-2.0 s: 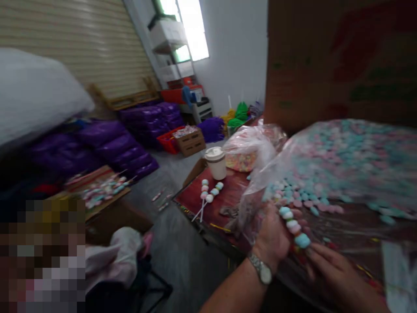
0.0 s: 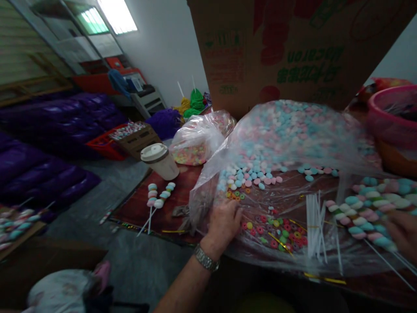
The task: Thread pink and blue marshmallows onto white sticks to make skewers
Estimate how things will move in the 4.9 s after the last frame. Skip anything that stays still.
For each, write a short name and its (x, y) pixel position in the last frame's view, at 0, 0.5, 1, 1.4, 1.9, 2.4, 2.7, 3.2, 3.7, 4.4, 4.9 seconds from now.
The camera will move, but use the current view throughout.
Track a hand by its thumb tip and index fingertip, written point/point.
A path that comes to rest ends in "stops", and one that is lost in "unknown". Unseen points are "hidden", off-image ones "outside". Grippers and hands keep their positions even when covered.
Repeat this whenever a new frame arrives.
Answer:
white skewer stick: hidden hidden (326, 192) (298, 188) (267, 185) (262, 194) (263, 213) (267, 213) (279, 202) (275, 208) (272, 219)
blue and pink marshmallow: hidden hidden hidden hidden (258, 192) (251, 199) (248, 199) (253, 203) (265, 210) (255, 207) (259, 211)
left hand: (241, 209)/(242, 210) (247, 188)/(248, 191) (247, 188)/(246, 191) (246, 192)/(247, 192) (254, 188)/(256, 188) (255, 200)/(253, 196) (250, 201)/(250, 196) (255, 204)/(254, 201) (263, 211)/(263, 208) (261, 208)/(258, 203) (260, 213)/(263, 209)
right hand: (358, 222)/(362, 228) (319, 221)/(327, 233) (309, 194)/(306, 192) (259, 190)/(258, 190) (259, 190)/(258, 193) (261, 202)/(256, 206) (272, 227)/(261, 221) (281, 228)/(276, 232) (269, 207)/(271, 220) (280, 223)/(269, 214) (292, 239)/(277, 230)

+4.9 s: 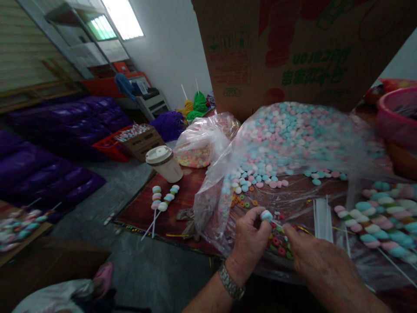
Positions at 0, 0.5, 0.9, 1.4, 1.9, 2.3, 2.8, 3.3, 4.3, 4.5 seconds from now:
white skewer stick: (280, 225) (276, 224) (279, 214) (273, 219) (279, 215) (274, 220) (272, 223) (277, 177) (273, 190) (271, 190)
blue and pink marshmallow: (267, 217) (267, 216) (280, 216) (275, 221) (280, 217) (275, 221) (274, 223) (277, 177) (273, 190) (271, 190)
left hand: (268, 219)/(271, 215) (271, 224)/(276, 220) (253, 204)/(255, 203) (256, 207)/(258, 208) (251, 207)/(253, 208) (250, 210)/(252, 209) (253, 213)/(258, 209) (245, 187)/(247, 185) (250, 188)/(249, 188) (259, 194)/(260, 195)
right hand: (302, 247)/(285, 237) (288, 236)/(278, 237) (289, 225)/(282, 229) (285, 232)/(279, 236) (282, 226)/(274, 223) (283, 229)/(279, 236) (283, 232)/(277, 237) (277, 186)/(276, 189) (266, 196)/(263, 198) (266, 197)/(264, 200)

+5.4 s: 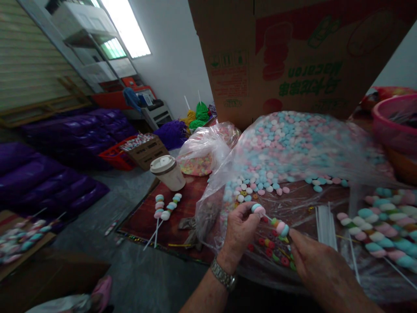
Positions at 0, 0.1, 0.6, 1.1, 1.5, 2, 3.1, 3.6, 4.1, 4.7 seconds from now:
white skewer stick: (279, 226) (278, 227) (277, 229) (274, 227) (278, 232) (287, 228) (279, 229) stops
blue and pink marshmallow: (283, 229) (281, 230) (279, 231) (275, 227) (278, 233) (292, 232) (283, 234) stops
blue and pink marshmallow: (259, 210) (259, 210) (263, 214) (265, 216) (272, 222) (281, 221) (273, 222) stops
left hand: (262, 211)/(263, 210) (262, 212)/(264, 207) (265, 220)/(267, 211) (266, 219)/(258, 200) (267, 214)/(273, 218) (254, 214)/(254, 215) (255, 217)/(257, 212) (247, 206)/(251, 207) (258, 210)/(259, 210) (262, 214)/(265, 215)
right hand: (295, 245)/(285, 243) (296, 246)/(286, 244) (295, 249)/(286, 249) (284, 238)/(274, 239) (288, 247)/(284, 257) (297, 239)/(297, 250) (293, 245)/(287, 252) (294, 241)/(290, 250) (294, 243)/(290, 250) (296, 246)/(290, 252)

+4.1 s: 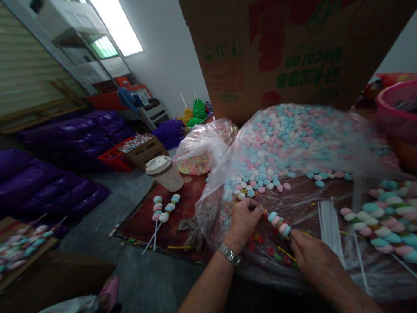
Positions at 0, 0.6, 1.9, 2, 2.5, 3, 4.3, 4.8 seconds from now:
white skewer stick: (281, 226) (283, 228) (275, 201) (283, 206) (286, 231) (279, 233) (272, 229) hidden
blue and pink marshmallow: (285, 230) (287, 232) (277, 205) (287, 211) (294, 237) (285, 239) (277, 235) hidden
blue and pink marshmallow: (274, 218) (276, 220) (271, 192) (279, 197) (280, 224) (273, 225) (269, 224) hidden
blue and pink marshmallow: hidden hidden (270, 212) (264, 211) (262, 210) (257, 213) (263, 211) hidden
left hand: (258, 209)/(260, 209) (262, 214)/(266, 214) (280, 217)/(279, 208) (269, 212)/(269, 210) (264, 216)/(264, 208) (253, 203)/(253, 207) (265, 198)/(265, 205) (245, 191)/(245, 190)
right hand: (296, 242)/(292, 249) (298, 245)/(292, 252) (276, 211)/(277, 220) (288, 224)/(287, 236) (307, 255)/(298, 256) (298, 257)/(290, 258) (286, 247)/(276, 244) unknown

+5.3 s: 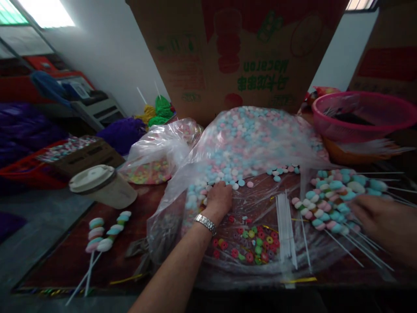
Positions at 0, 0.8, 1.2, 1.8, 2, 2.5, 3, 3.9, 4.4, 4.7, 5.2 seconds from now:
white skewer stick: hidden (291, 208) (290, 197) (242, 224) (258, 221) (247, 221) (263, 213) (246, 232) (242, 235) (243, 232) (245, 216)
pink marshmallow: hidden hidden (223, 200) (230, 218) (230, 225) (236, 233) (242, 230) (231, 227) (239, 234) (245, 233) (247, 217)
left hand: (231, 193)/(231, 194) (232, 194)/(233, 194) (227, 197)/(227, 200) (240, 219)/(241, 216) (238, 225)/(236, 223) (241, 237)/(241, 232) (244, 232)/(244, 229) (238, 231)/(236, 225) (241, 237)/(244, 235) (243, 242)/(249, 239) (226, 211)/(228, 212)

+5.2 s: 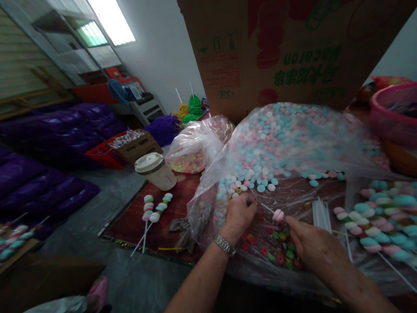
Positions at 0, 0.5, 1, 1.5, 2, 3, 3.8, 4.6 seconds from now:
white skewer stick: (276, 214) (270, 227) (274, 222) (267, 225) (265, 221) (270, 194) (271, 219) (267, 222)
pink marshmallow: (279, 216) (270, 227) (276, 225) (270, 227) (265, 221) (269, 191) (275, 221) (267, 222)
blue and white marshmallow: hidden hidden hidden hidden hidden (262, 203) (252, 204) (253, 211)
left hand: (257, 205)/(258, 207) (264, 226)/(266, 226) (249, 213)/(252, 214) (252, 218)/(255, 214) (257, 217)/(261, 213) (259, 199)/(260, 198) (255, 210)/(252, 202) (251, 216)/(254, 208)
right hand: (292, 228)/(284, 230) (284, 240)/(277, 239) (288, 236)/(282, 240) (286, 242)/(277, 242) (276, 225)/(271, 230) (265, 201)/(265, 201) (288, 234)/(276, 233) (279, 234)/(271, 235)

